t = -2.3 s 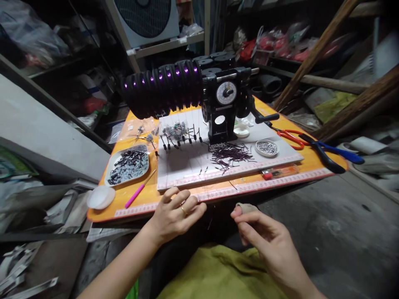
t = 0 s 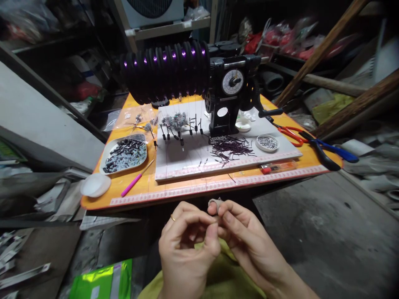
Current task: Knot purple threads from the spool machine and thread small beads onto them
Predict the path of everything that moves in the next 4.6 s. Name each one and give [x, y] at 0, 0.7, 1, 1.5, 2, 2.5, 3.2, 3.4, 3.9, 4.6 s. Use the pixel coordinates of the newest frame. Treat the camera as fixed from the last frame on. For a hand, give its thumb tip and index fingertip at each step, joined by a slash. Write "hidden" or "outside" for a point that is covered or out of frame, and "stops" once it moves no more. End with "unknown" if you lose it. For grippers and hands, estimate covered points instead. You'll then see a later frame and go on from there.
thin purple thread: [218, 220] [215, 221] [215, 221] [216, 223] [217, 224] [217, 229] [220, 228] [215, 228] [214, 228] [220, 229]
short dark purple sleeve: hidden hidden hidden hidden [217, 224] [215, 223] [211, 222] [210, 221] [216, 232] hidden
left hand: [213, 223]/[217, 230] [210, 221]/[212, 230] [210, 221]/[213, 230] [209, 223]/[213, 229] [209, 226]/[214, 231] [209, 229]/[213, 235] [213, 233]/[217, 231] [210, 233]/[212, 225] [205, 230]/[212, 233] [209, 234]/[223, 229]
right hand: [222, 214]/[219, 215] [222, 215]/[218, 215] [220, 215]/[217, 215] [221, 216]/[219, 220] [220, 216]/[219, 220] [218, 222]/[216, 224] [221, 223]/[219, 226] [219, 224]/[219, 226] [216, 224]/[216, 225] [216, 234]/[215, 232]

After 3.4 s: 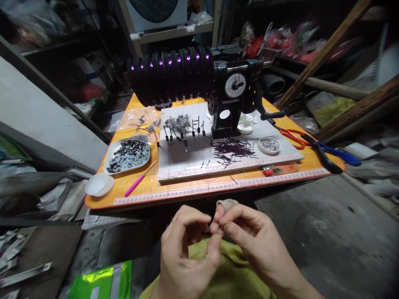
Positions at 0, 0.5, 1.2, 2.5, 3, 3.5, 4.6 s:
thin purple thread: [218, 228] [217, 229] [223, 230] hidden hidden [211, 182] [202, 187]
small silver bead: hidden hidden hidden hidden hidden [220, 175] [209, 186]
short dark purple sleeve: [213, 222] [219, 232] hidden hidden hidden [210, 183] [201, 187]
left hand: [213, 234]/[215, 226] [208, 230]/[215, 234] [211, 235]/[226, 230] unknown
right hand: [221, 225]/[222, 227] [219, 225]/[219, 226] [219, 234]/[218, 232] [273, 143]/[268, 142] [276, 133]/[264, 136] [219, 172]/[226, 177] [213, 191]/[211, 187]

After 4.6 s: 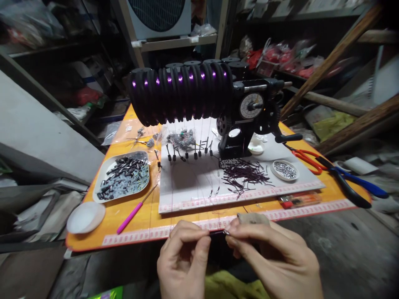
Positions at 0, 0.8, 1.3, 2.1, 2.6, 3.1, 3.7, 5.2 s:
thin purple thread: [216, 233] [228, 262] [236, 255] [230, 201] [213, 204] [219, 199] [231, 198] [228, 197]
small silver bead: [226, 233] [228, 260] hidden hidden hidden hidden hidden hidden
short dark purple sleeve: [216, 233] [228, 246] [236, 256] hidden hidden hidden hidden hidden
left hand: [206, 235]/[208, 243] [228, 259]/[229, 258] [226, 255]/[232, 261] [215, 208]/[221, 211] [193, 207]/[199, 205] [203, 204]/[202, 204] [197, 211]/[208, 201] unknown
right hand: [230, 238]/[230, 238] [233, 257]/[251, 267] [247, 253]/[245, 258] [249, 209]/[237, 198] [233, 212]/[223, 202] [246, 213]/[237, 198] [264, 213]/[255, 194] [278, 207]/[266, 193]

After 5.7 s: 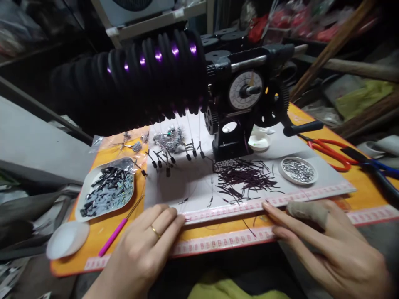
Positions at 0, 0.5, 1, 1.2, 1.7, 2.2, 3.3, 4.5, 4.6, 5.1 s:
left hand: [173, 231]/[183, 219] [176, 228]/[185, 221] [177, 222]/[186, 219] [178, 225]/[186, 221] [174, 230]/[188, 226] [176, 228]/[186, 220] [172, 226]/[187, 220] [174, 223]/[187, 224] [174, 224]/[187, 224] [178, 224]/[189, 223]

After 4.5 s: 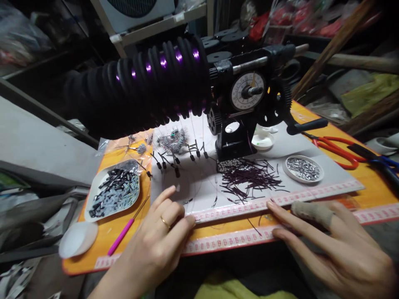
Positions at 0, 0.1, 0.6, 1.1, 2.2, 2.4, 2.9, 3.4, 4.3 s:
thin purple thread: [231, 211] [231, 211] [231, 211] [230, 211] [229, 211] [244, 220] [208, 280] [202, 295] [173, 273]
small silver bead: hidden hidden hidden hidden hidden hidden hidden [202, 298] [172, 274]
left hand: [180, 223]/[193, 223] [180, 224]/[193, 224] [184, 224]/[195, 223] [180, 223]/[193, 225] [181, 227]/[192, 222] [182, 231]/[195, 228] [186, 271]/[198, 283] [201, 294]/outside [170, 282]/[154, 289]
right hand: [284, 226]/[276, 204] [284, 226]/[276, 205] [284, 226]/[275, 203] [283, 225]/[275, 203] [285, 223]/[275, 203] [304, 236]/[308, 215] outside/[213, 286] outside [190, 274]/[171, 272]

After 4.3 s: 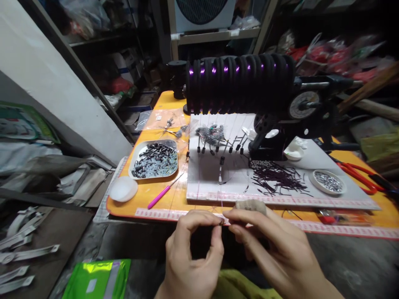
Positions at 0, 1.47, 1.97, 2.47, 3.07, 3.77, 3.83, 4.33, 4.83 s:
thin purple thread: [224, 221] [260, 225] [254, 217] [257, 230] [276, 205] [273, 201] [276, 202] [268, 213] [284, 211]
left hand: [213, 232]/[214, 225] [239, 233]/[230, 246] unknown
right hand: [239, 224]/[227, 217] [377, 227]/[372, 209] [359, 227]/[346, 225] unknown

